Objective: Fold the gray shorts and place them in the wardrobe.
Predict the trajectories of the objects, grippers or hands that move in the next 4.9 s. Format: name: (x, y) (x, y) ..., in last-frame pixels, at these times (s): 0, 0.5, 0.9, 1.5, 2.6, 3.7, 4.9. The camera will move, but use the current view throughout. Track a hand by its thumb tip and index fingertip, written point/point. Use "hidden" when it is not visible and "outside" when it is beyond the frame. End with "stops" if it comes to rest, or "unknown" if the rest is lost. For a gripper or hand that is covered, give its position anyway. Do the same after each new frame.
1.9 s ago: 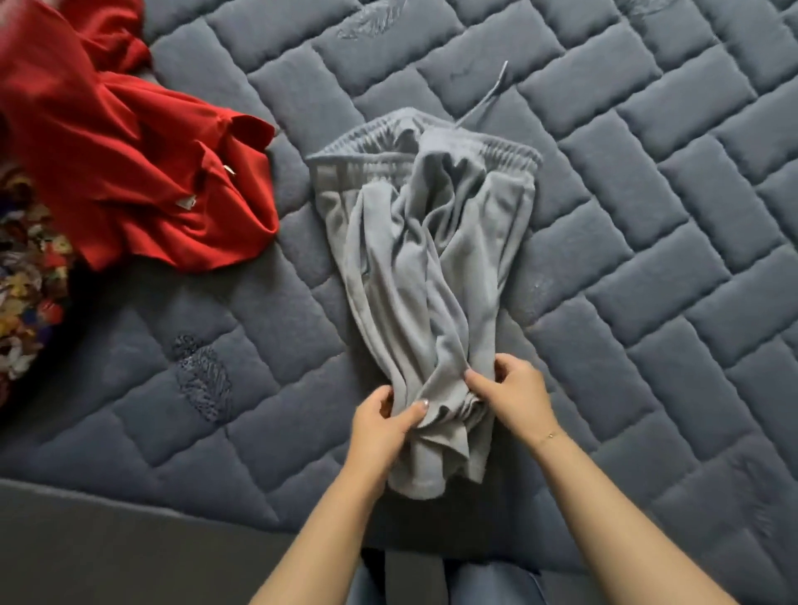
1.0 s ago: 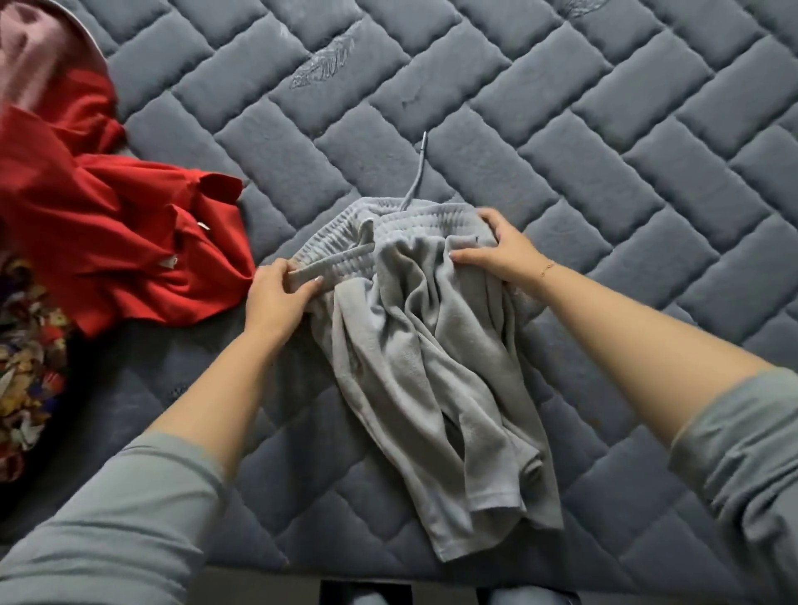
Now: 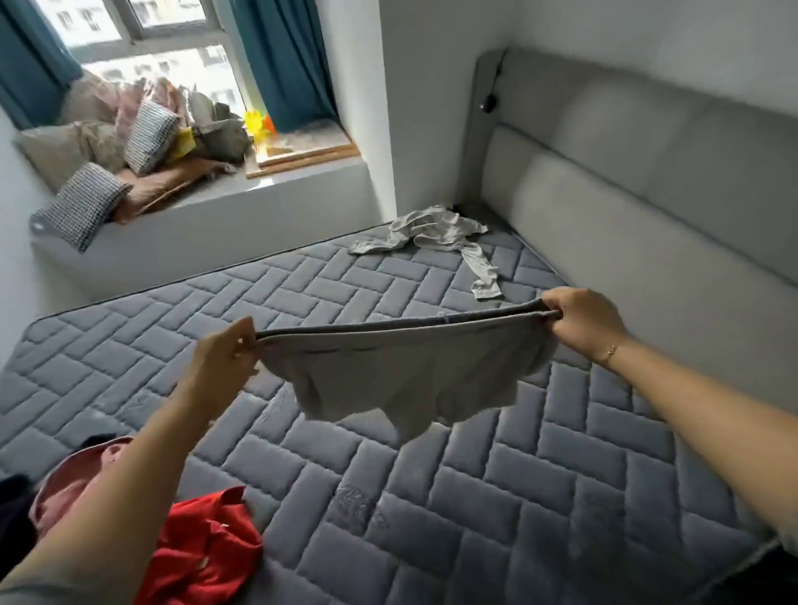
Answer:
gray shorts: (405, 368) (473, 374) (430, 506) (423, 507) (432, 514) (453, 511) (434, 514)
left hand: (257, 348)/(253, 346) (360, 377)/(365, 364) (311, 589)/(315, 584) (325, 595)/(338, 587) outside (505, 546)/(472, 521) (344, 550)/(324, 540)
right hand: (557, 314)/(554, 317) (580, 411)/(573, 395) outside outside (557, 523)/(552, 527) (532, 504)/(515, 481) (374, 442)/(359, 440)

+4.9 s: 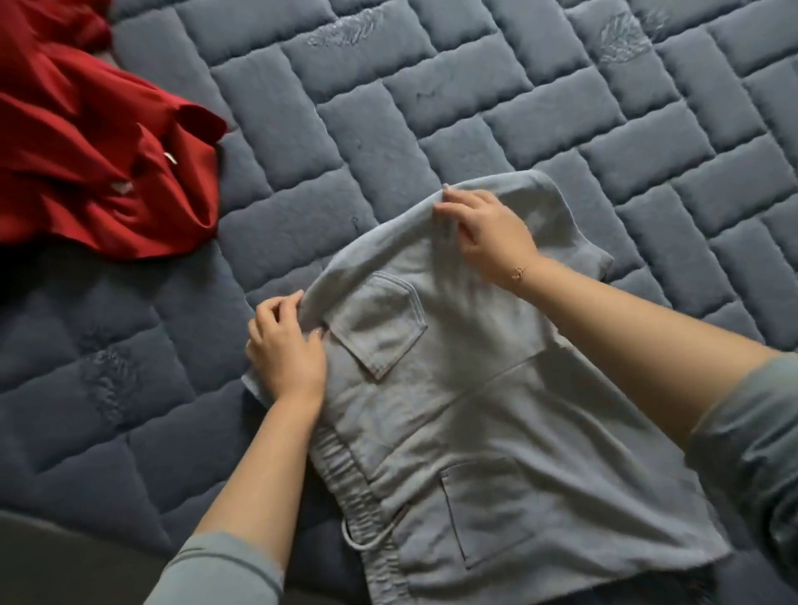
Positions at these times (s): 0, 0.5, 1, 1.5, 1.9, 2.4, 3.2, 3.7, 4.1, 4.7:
gray shorts: (474, 393) (483, 427) (526, 475) (527, 481) (563, 498) (567, 506) (597, 487) (609, 526) (609, 536) (519, 587)
left hand: (318, 329)/(298, 296) (318, 407)/(339, 373) (433, 564)/(416, 547) (373, 527)/(362, 525) outside outside (614, 384)/(588, 361) (659, 453)/(651, 443) (690, 467)/(685, 443) (433, 525)/(462, 535)
right hand: (461, 223)/(438, 201) (559, 306)/(557, 286) (620, 488)/(616, 477) (617, 426)/(613, 435) (736, 549)/(732, 539) (713, 554)/(732, 563) (706, 526)/(685, 534) (719, 528)/(691, 512) (735, 540)/(705, 521) outside

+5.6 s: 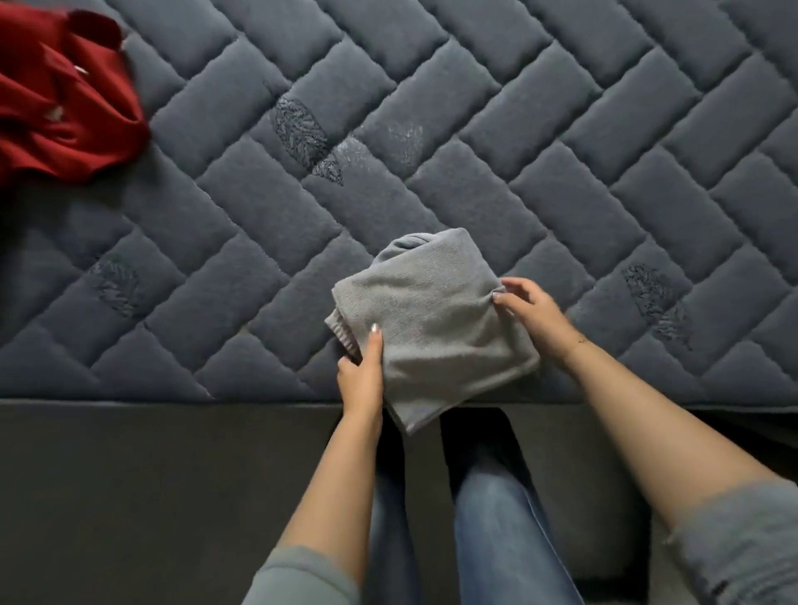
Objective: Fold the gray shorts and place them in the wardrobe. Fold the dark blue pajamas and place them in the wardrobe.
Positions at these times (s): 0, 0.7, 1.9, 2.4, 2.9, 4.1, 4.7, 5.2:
gray shorts: (433, 324) (421, 451) hidden hidden hidden hidden hidden hidden
left hand: (376, 325)/(362, 350) (351, 470)/(333, 451) unknown
right hand: (489, 295)/(492, 283) (437, 380)/(431, 345) unknown

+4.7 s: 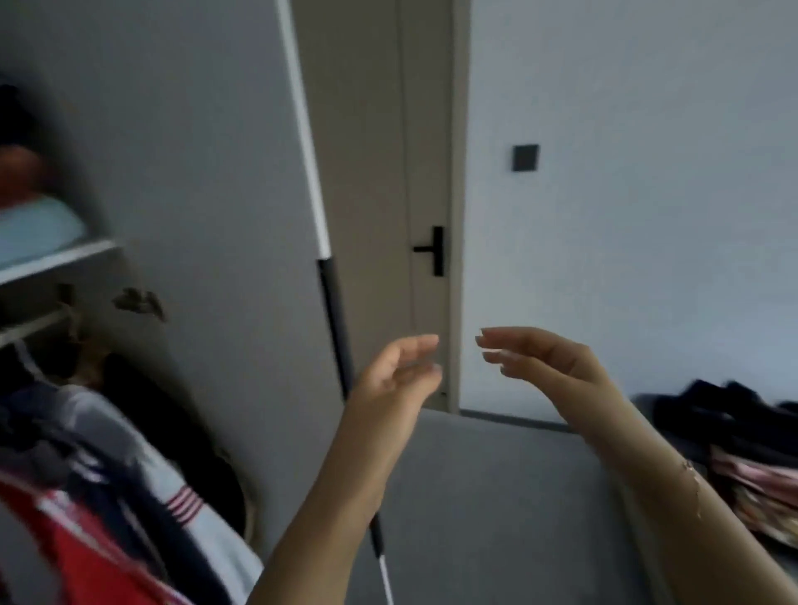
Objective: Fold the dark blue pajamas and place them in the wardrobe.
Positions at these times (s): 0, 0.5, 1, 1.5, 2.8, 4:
dark blue pajama top: (729, 412) (729, 412) (729, 412) (729, 412) (729, 412) (766, 454)
colorful patterned garment: (767, 518) (767, 518) (767, 518) (767, 518) outside outside
pink garment: (761, 478) (761, 478) (761, 478) (761, 478) (761, 478) outside
black garment: hidden (797, 477) (797, 477) (797, 477) (797, 477) outside
left hand: (442, 365)/(452, 341) outside outside outside outside (763, 467)/(764, 445)
right hand: (504, 360)/(485, 339) outside outside outside outside outside

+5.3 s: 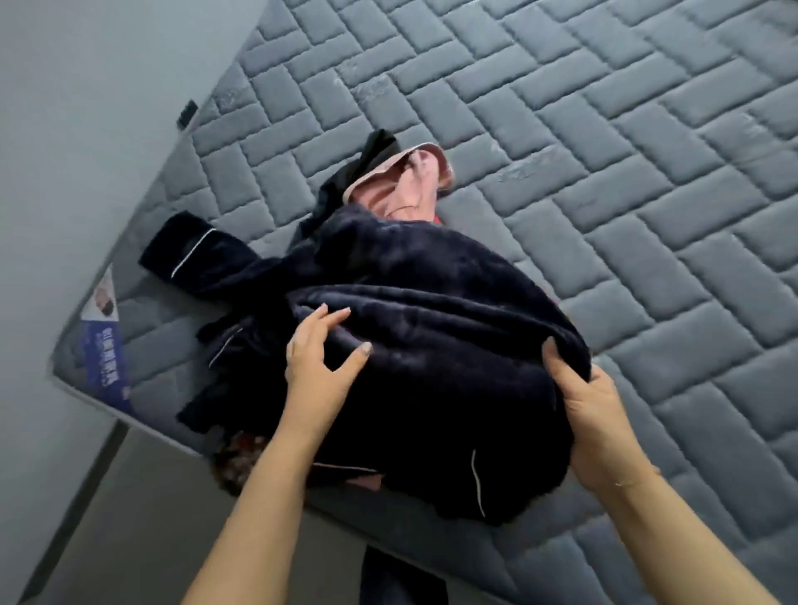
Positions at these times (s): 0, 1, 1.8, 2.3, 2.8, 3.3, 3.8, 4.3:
dark blue pajama top: (411, 355) (628, 484) (690, 541) outside hidden outside outside hidden
left hand: (377, 347)/(358, 309) (639, 358)/(575, 331) (750, 513)/(733, 530) unknown
right hand: (555, 341)/(532, 335) (750, 480)/(729, 456) (774, 506)/(712, 469) unknown

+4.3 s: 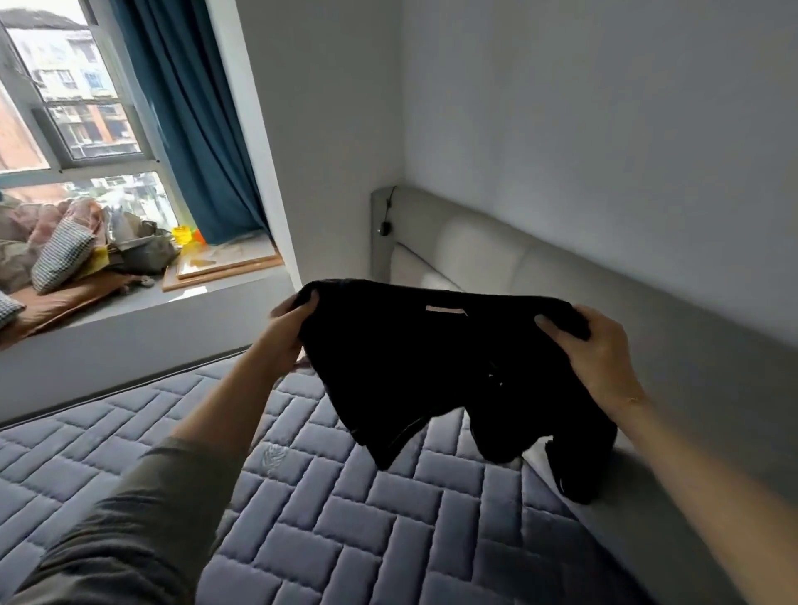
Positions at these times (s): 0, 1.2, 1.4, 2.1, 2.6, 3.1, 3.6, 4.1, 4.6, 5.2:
dark blue pajama top: (449, 368) outside outside outside outside outside outside outside outside outside
left hand: (320, 293)/(328, 291) outside outside outside outside outside outside outside outside outside
right hand: (534, 315)/(543, 327) outside outside outside outside outside outside outside outside (471, 598)/(465, 590)

